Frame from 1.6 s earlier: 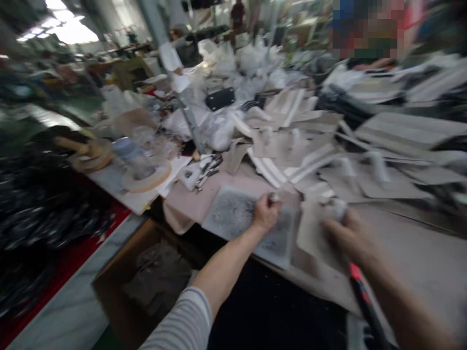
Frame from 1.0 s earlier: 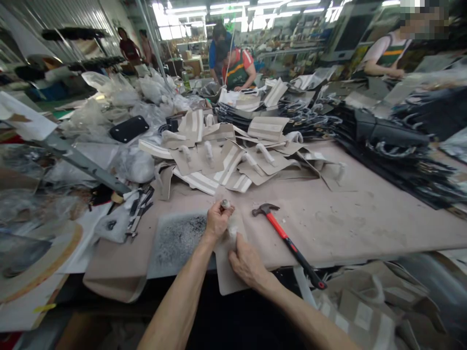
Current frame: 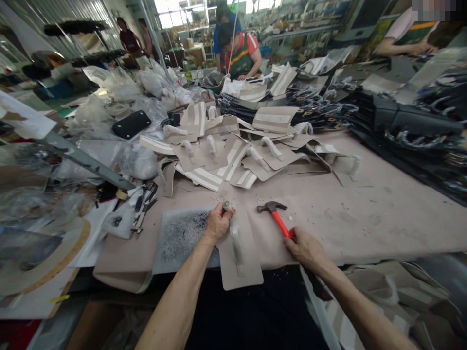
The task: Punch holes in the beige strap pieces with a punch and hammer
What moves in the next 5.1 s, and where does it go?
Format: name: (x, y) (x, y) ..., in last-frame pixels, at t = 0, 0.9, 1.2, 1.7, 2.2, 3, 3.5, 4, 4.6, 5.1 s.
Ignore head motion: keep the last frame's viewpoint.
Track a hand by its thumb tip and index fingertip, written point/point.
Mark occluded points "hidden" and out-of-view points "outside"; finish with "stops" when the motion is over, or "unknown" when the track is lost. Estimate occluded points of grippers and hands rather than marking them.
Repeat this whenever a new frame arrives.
claw hammer with red and black handle: (287, 233) (271, 210) (278, 223) (285, 233) (285, 233) (285, 233) (282, 233) (266, 212) (266, 217) (279, 219)
metal hole punch with white grip: (228, 208) (230, 211) (230, 211) (227, 209) (199, 184) (223, 204) (227, 205) (230, 207) stops
left hand: (233, 212)/(233, 208) (234, 215)/(235, 215) (234, 215)/(236, 214) (234, 214)/(233, 212) (211, 188)/(207, 183) (232, 207)/(229, 204) (233, 209)/(232, 206) (233, 212)/(235, 212) stops
right hand: (286, 238)/(289, 241) (268, 213)/(272, 220) (275, 227)/(279, 232) (242, 243)/(231, 240) (241, 231)/(243, 229) (245, 222)/(247, 222) (277, 232)/(280, 233) (262, 217)/(266, 223) (262, 218)/(266, 222) (275, 220)/(277, 227)

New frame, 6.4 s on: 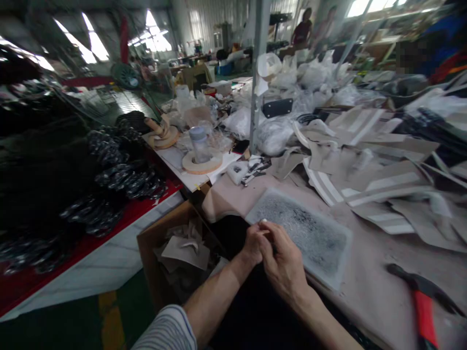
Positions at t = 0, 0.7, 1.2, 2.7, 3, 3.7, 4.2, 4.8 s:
metal hole punch with white grip: (263, 225) (256, 236) (270, 256) outside outside (394, 299) (372, 301) (357, 299)
left hand: (270, 228)/(273, 228) (253, 232)/(263, 228) (272, 269)/(268, 261) unknown
right hand: (259, 238)/(256, 227) (290, 263)/(283, 259) (271, 263)/(271, 252) outside outside (389, 297)/(388, 312) (361, 290)/(356, 309) (366, 293)/(343, 299)

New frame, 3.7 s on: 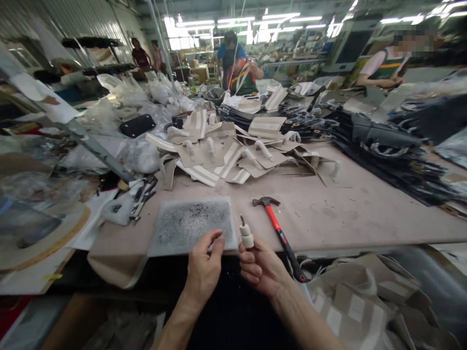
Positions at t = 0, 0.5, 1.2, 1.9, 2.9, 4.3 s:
metal hole punch with white grip: (246, 234) (236, 249) (231, 256) (225, 261) (206, 222) (108, 211)
left hand: (224, 241)/(223, 234) (240, 243)/(240, 240) (225, 239)/(231, 250) (220, 246)/(222, 248) (156, 226)/(161, 221) (130, 217)/(101, 210)
right hand: (247, 234)/(244, 248) (234, 244)/(232, 265) (234, 245)/(225, 265) (228, 248)/(220, 270) (203, 218)/(208, 225) (104, 206)/(114, 204)

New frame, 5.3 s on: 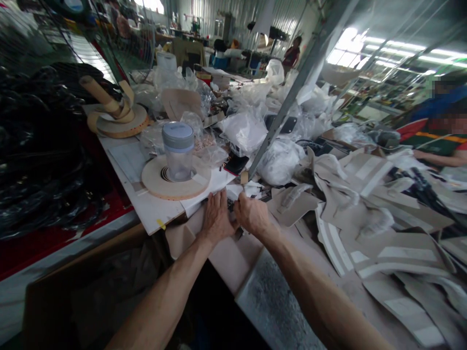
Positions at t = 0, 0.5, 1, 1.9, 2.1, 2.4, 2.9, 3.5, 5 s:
metal hole punch with white grip: (236, 205) (295, 224) outside outside outside outside outside outside hidden
left hand: (239, 219)/(228, 191) (242, 217)/(232, 192) (249, 221)/(238, 203) outside outside outside outside outside unknown
right hand: (240, 201)/(242, 203) (300, 210)/(297, 227) outside outside outside outside outside outside outside

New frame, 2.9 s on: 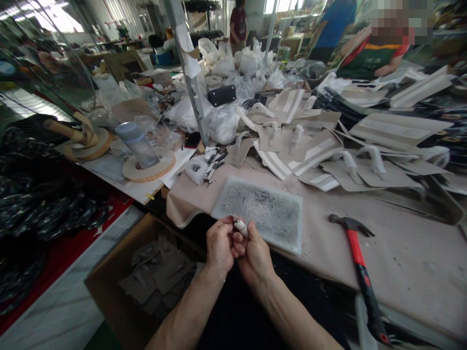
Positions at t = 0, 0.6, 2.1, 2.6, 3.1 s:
metal hole punch with white grip: (240, 226) (261, 226) hidden hidden (272, 189)
beige panel with white stripes: hidden hidden (441, 182) (389, 183) (403, 188)
left hand: (237, 221)/(240, 220) (251, 232)/(260, 219) unknown
right hand: (250, 218)/(237, 220) (255, 226)/(256, 229) (447, 179)/(456, 176) (401, 180)/(402, 181) (450, 197)/(433, 190)

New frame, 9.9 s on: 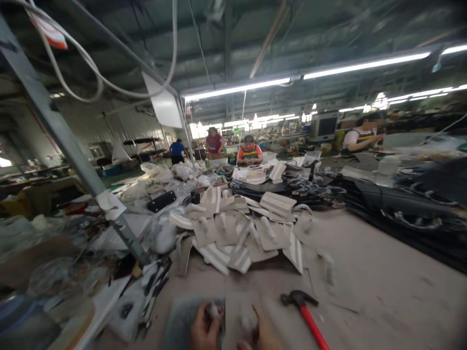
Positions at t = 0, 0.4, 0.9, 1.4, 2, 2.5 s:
claw hammer with red and black handle: (314, 329) (314, 329) (314, 329) (314, 329) (327, 349) outside
metal hole punch with white grip: hidden (213, 307) (236, 292) (240, 293) (241, 295) (246, 297)
beige panel with wrapped handle: (244, 321) outside outside outside outside outside
right hand: (243, 309)/(243, 291) (248, 344)/(249, 313) outside/(254, 319) outside/(255, 318) outside/(327, 341) (313, 344)/outside

